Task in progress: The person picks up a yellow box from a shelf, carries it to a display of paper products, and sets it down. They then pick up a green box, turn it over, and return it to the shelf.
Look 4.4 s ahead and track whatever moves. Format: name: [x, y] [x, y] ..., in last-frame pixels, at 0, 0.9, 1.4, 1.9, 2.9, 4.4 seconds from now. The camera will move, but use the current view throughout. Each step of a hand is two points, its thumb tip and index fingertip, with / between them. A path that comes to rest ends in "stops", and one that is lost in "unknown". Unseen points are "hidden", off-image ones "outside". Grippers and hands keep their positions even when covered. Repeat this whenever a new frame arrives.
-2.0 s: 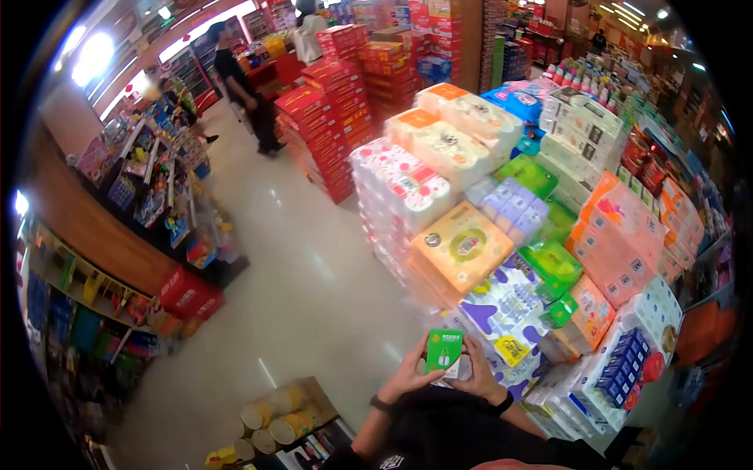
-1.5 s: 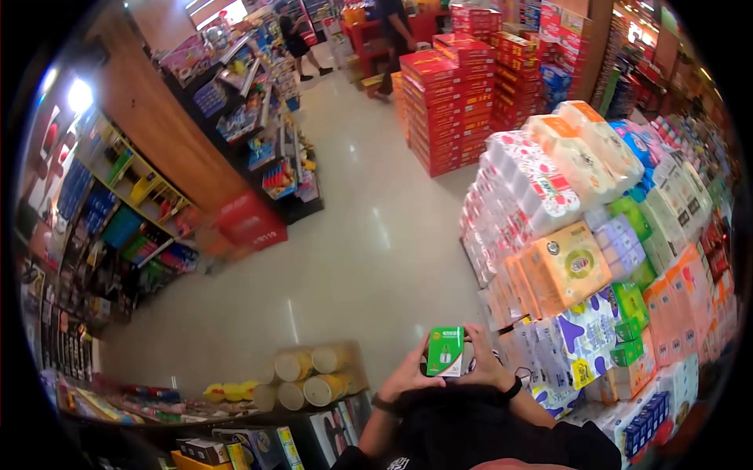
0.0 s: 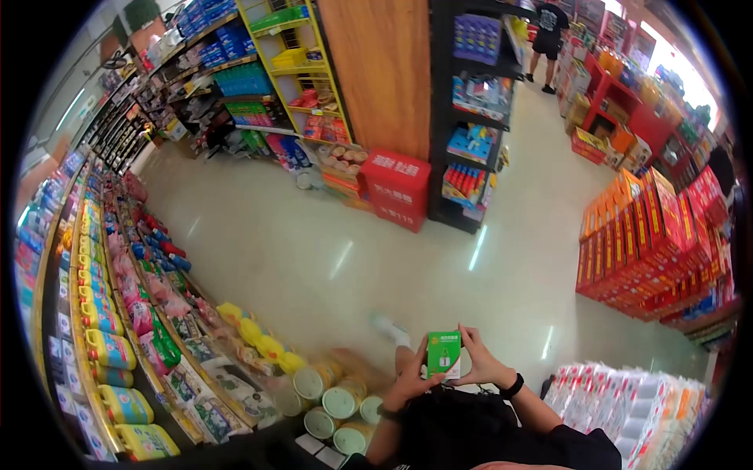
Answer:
small green box: [444, 354] [317, 204] [288, 150] [296, 118] [292, 11] hidden
left hand: [445, 373]/[423, 329] [315, 219]/[309, 206] [284, 165]/[281, 156] [290, 130]/[288, 120] [297, 25]/[290, 12] [352, 187]/[361, 188]
right hand: [450, 382]/[460, 320] [324, 214]/[325, 186] [295, 148]/[293, 133] [301, 117]/[301, 105] [300, 14]/[299, 8] [354, 198]/[359, 189]

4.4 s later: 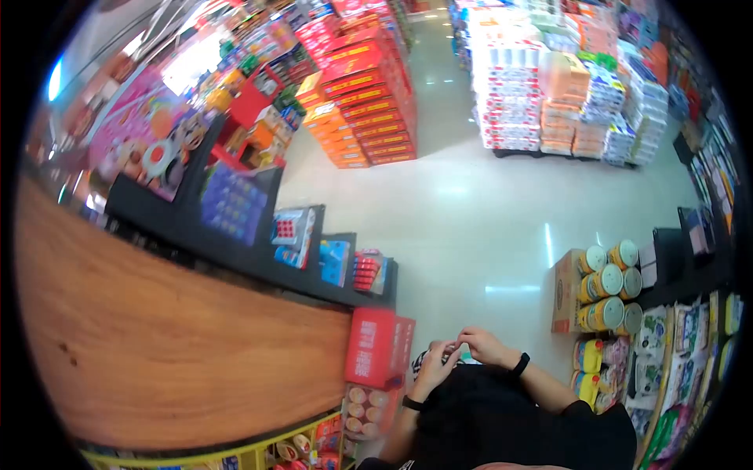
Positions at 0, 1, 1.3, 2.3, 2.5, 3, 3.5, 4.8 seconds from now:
left hand: [458, 350]/[454, 342] [521, 224]/[524, 220] [539, 201]/[541, 200] [606, 64]/[618, 72] [634, 69]/[635, 73] [628, 58]/[626, 51] [619, 67]/[618, 64] [614, 78]/[604, 72]
right hand: [470, 343]/[458, 343] [522, 227]/[519, 226] [540, 207]/[537, 204] [608, 121]/[602, 118] [610, 103]/[607, 103] [609, 73]/[607, 71] [613, 80]/[609, 80] [614, 76]/[613, 71]

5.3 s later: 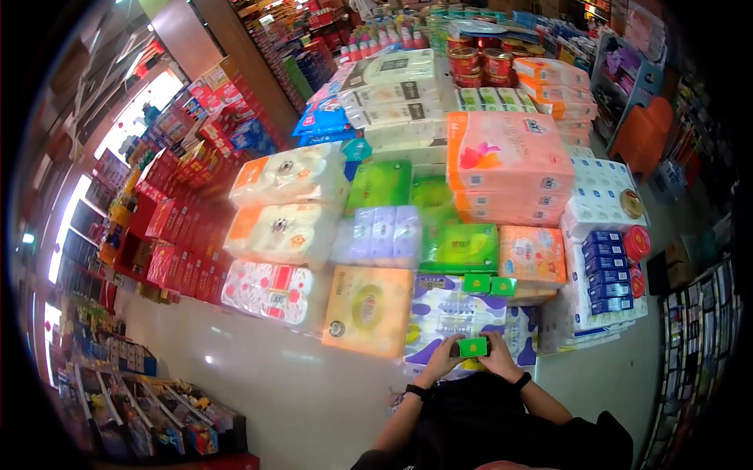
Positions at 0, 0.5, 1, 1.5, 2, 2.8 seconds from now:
small green box: [473, 347] [417, 383] [294, 421] [253, 466] [206, 446] [198, 469]
left hand: [465, 354]/[462, 332] [419, 391]/[416, 371] [308, 428]/[304, 415] [267, 464]/[247, 454] [218, 447]/[208, 441] [210, 468]/outside
right hand: [478, 352]/[482, 332] [423, 390]/[424, 376] [315, 433]/[306, 409] [284, 469]/[252, 438] [237, 450]/[205, 427] [215, 467]/[198, 459]

